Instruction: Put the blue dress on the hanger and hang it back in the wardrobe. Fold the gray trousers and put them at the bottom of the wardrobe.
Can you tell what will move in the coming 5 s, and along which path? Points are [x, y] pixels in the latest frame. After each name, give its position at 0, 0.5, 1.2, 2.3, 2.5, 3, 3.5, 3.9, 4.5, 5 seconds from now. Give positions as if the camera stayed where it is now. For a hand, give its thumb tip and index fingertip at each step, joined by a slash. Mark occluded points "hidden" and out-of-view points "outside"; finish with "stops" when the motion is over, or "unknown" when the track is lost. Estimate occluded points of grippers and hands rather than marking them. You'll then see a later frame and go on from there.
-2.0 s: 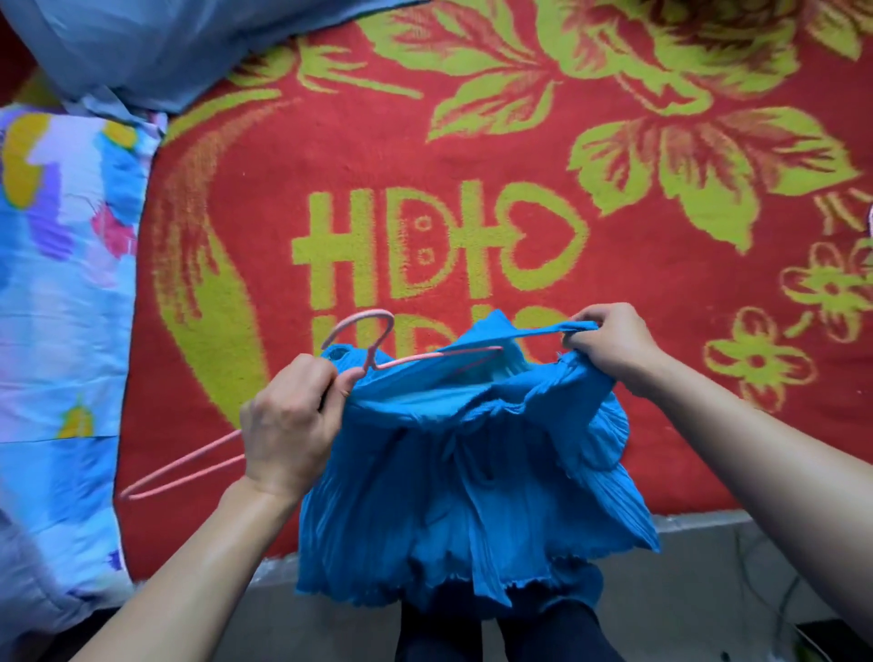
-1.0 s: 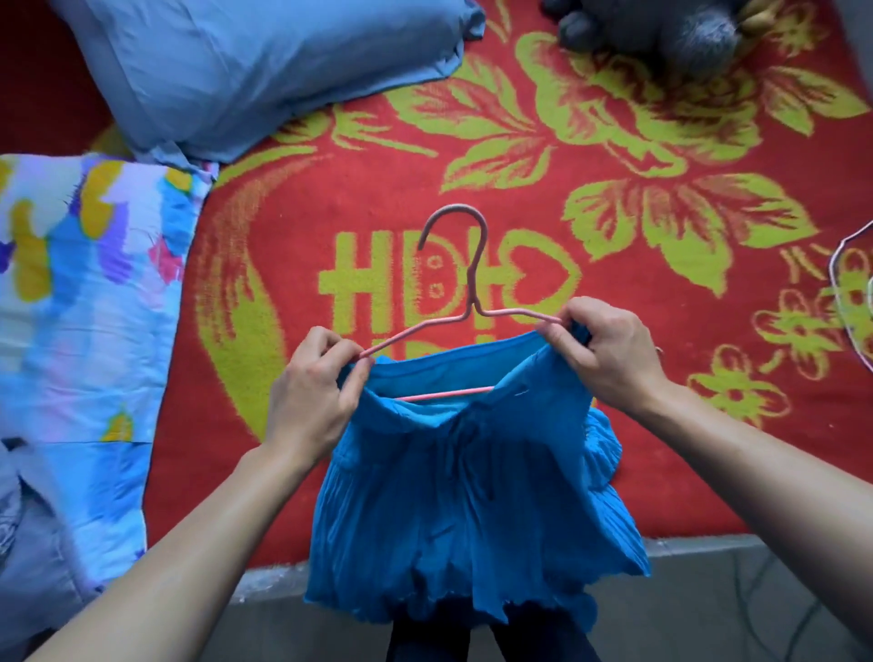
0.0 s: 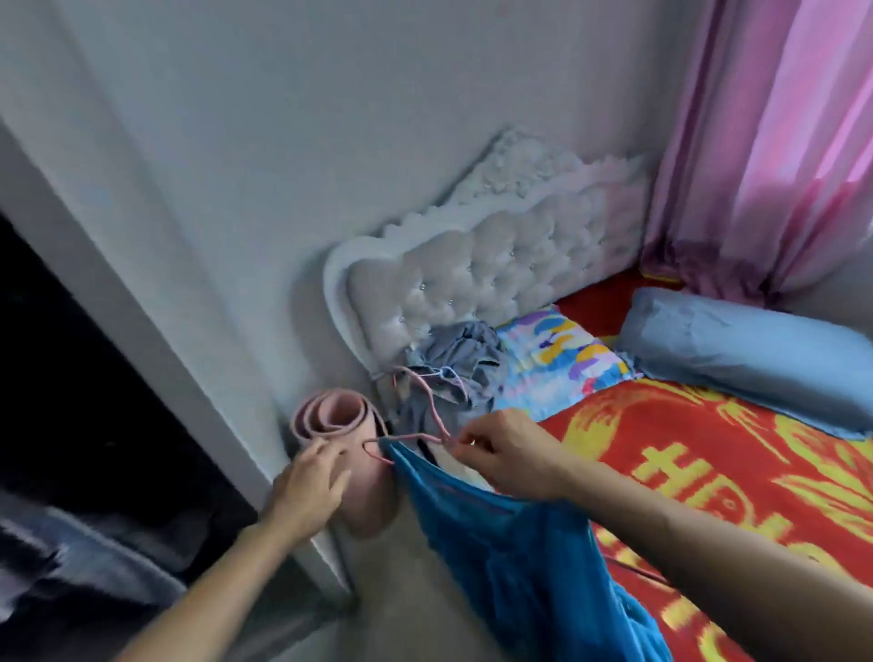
blue dress: [539, 580] [226, 527] [67, 375] [73, 353] [73, 353] [73, 353] hidden hidden hidden hidden
pink clothes hanger: [439, 440] outside outside outside outside outside hidden hidden hidden hidden
gray trousers: [450, 371] [450, 371] [450, 371] [450, 371] [450, 371] [450, 371] [450, 371] [450, 371] [471, 358] [467, 365]
left hand: [347, 471]/[347, 447] outside outside outside outside [231, 415]/[236, 415] [393, 402]/[394, 401] [436, 388]/[436, 391] [447, 371]/[449, 364] [407, 370]/[423, 365]
right hand: [454, 445]/[466, 469] [24, 394]/[17, 399] outside outside outside [297, 309]/[306, 315] [485, 413]/[487, 420] [526, 411]/[527, 418] [507, 404]/[506, 409] [483, 392]/[484, 389]

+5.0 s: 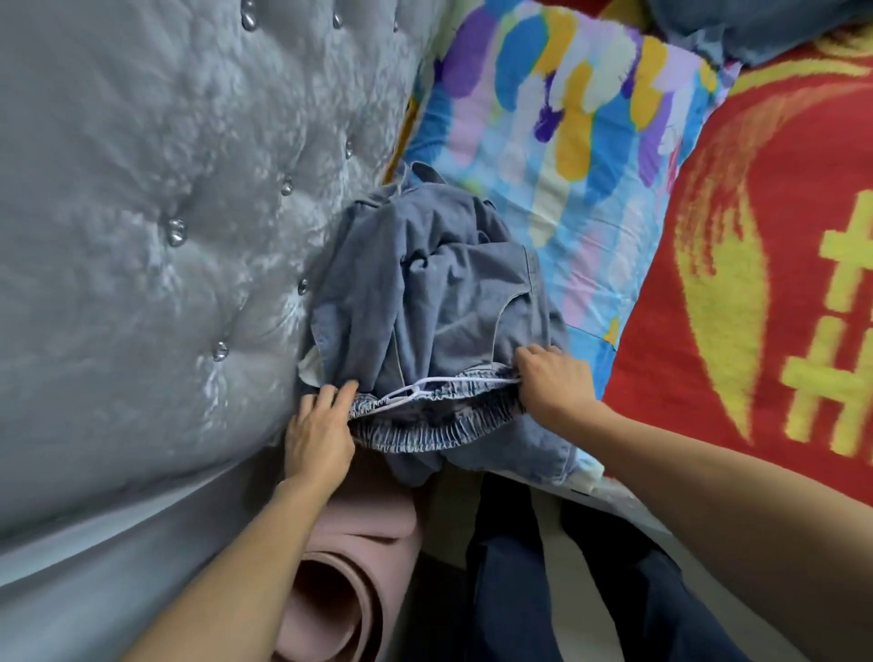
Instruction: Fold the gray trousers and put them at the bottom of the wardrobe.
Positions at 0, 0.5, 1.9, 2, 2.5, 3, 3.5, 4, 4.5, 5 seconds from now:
gray trousers: [436, 321] [632, 480] hidden hidden hidden outside outside outside outside outside
left hand: [335, 438]/[349, 391] [446, 345]/[436, 333] unknown
right hand: [532, 375]/[520, 356] outside unknown

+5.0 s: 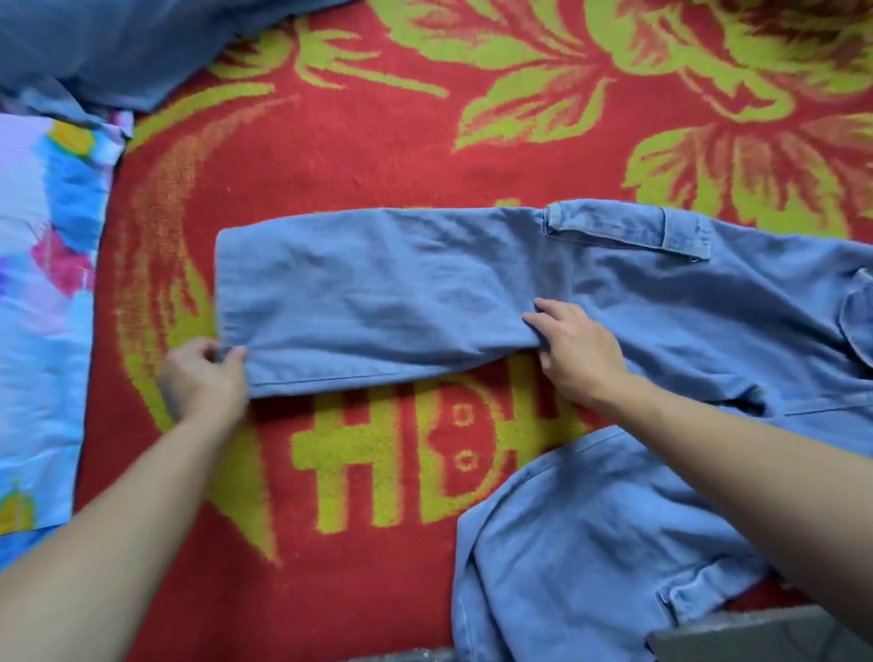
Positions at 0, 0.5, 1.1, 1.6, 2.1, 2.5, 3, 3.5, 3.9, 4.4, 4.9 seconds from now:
gray trousers: [655, 369] [682, 391] [707, 451] [601, 414] [646, 416] [670, 435] [680, 424] [697, 351] [637, 326] [612, 332] [530, 340]
left hand: [241, 349]/[230, 365] [390, 463]/[375, 453] [403, 528]/[385, 549] [298, 546]/[226, 565] [275, 550]/[242, 519] [678, 546]/[679, 536] [702, 620]/[730, 610] [708, 328]/[712, 300] [661, 322]/[649, 273] [431, 363]/[420, 327] [378, 575]/[378, 489]
right hand: [541, 347]/[526, 314] [583, 430]/[571, 401] [684, 502]/[679, 446] [559, 543]/[561, 476] [644, 502]/[639, 458] outside outside outside [843, 333]/[862, 295] [734, 308]/[721, 283] [507, 310]/[501, 285]

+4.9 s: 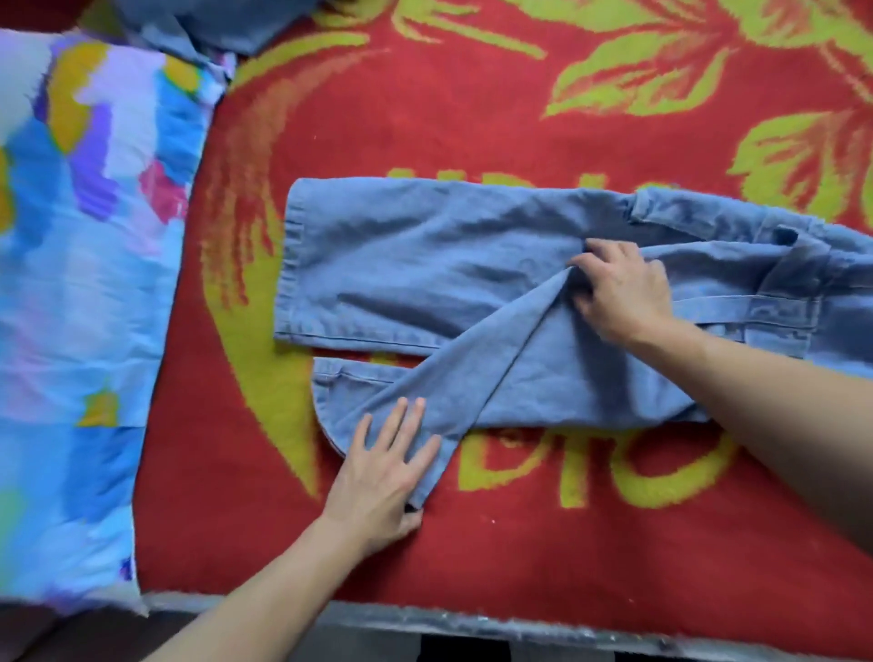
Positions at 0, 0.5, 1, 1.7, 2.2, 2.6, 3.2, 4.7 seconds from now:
gray trousers: [600, 328] [586, 290] [614, 296] outside [775, 351] outside outside outside
left hand: [411, 531]/[421, 451] [264, 167]/[263, 183] [331, 265]/[303, 249] outside [593, 316]/[552, 298] outside outside outside
right hand: [580, 292]/[577, 266] [604, 182]/[601, 171] [531, 301]/[550, 253] outside [772, 357]/[794, 300] outside outside outside

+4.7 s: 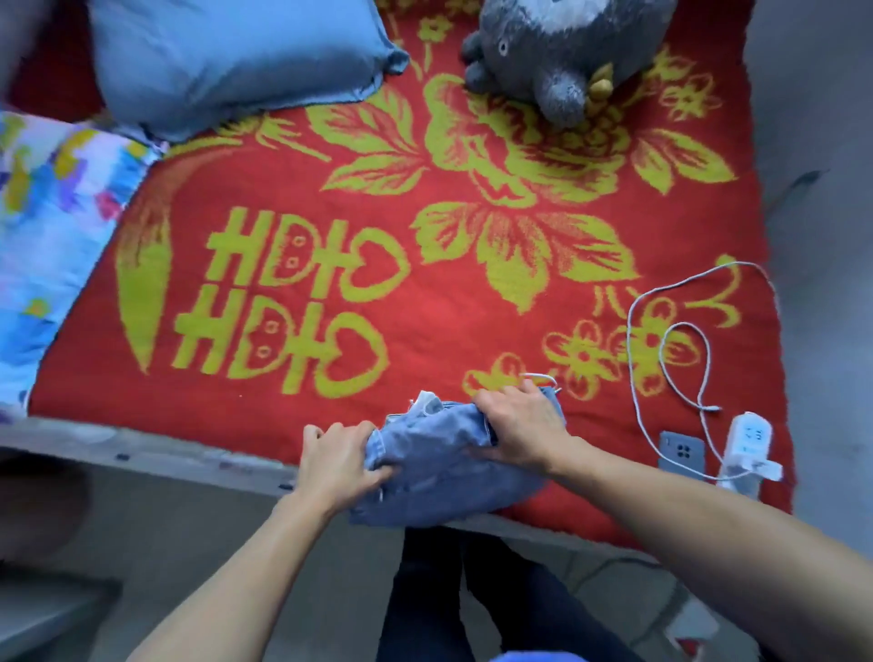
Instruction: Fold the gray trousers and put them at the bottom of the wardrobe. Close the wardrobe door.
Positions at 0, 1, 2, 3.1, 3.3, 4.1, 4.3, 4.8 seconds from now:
gray trousers: [450, 461] outside outside outside outside outside outside outside
left hand: [396, 466]/[369, 450] outside outside outside outside outside outside outside
right hand: [468, 454]/[490, 420] outside outside outside outside outside outside outside

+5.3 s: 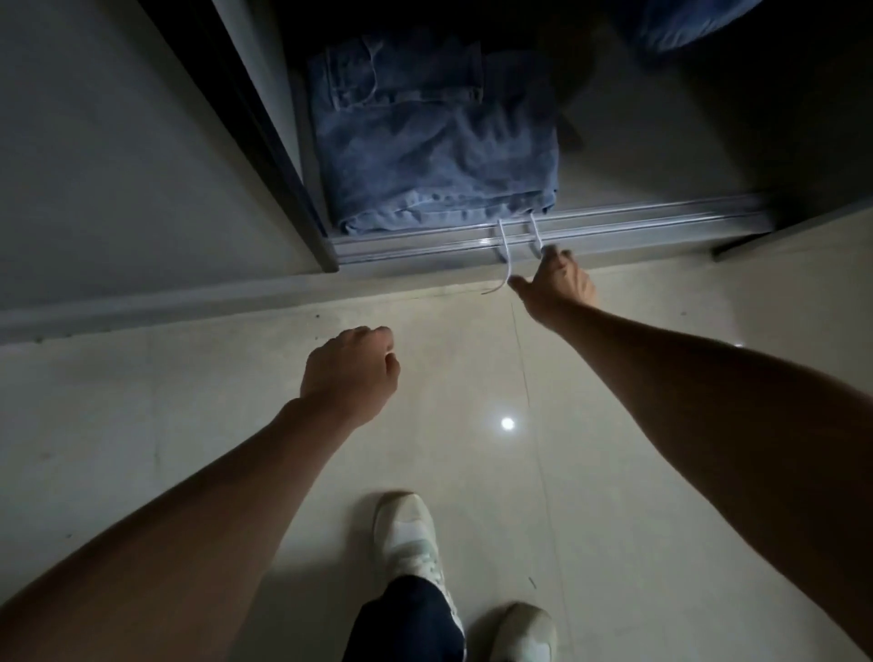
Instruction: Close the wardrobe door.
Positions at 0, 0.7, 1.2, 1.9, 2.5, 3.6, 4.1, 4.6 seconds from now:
left hand: [389, 346]/[388, 342] [397, 324]/[398, 324] [397, 466]/[399, 453] unknown
right hand: [512, 277]/[544, 258] [625, 138]/[614, 116] [629, 333]/[613, 301] unknown

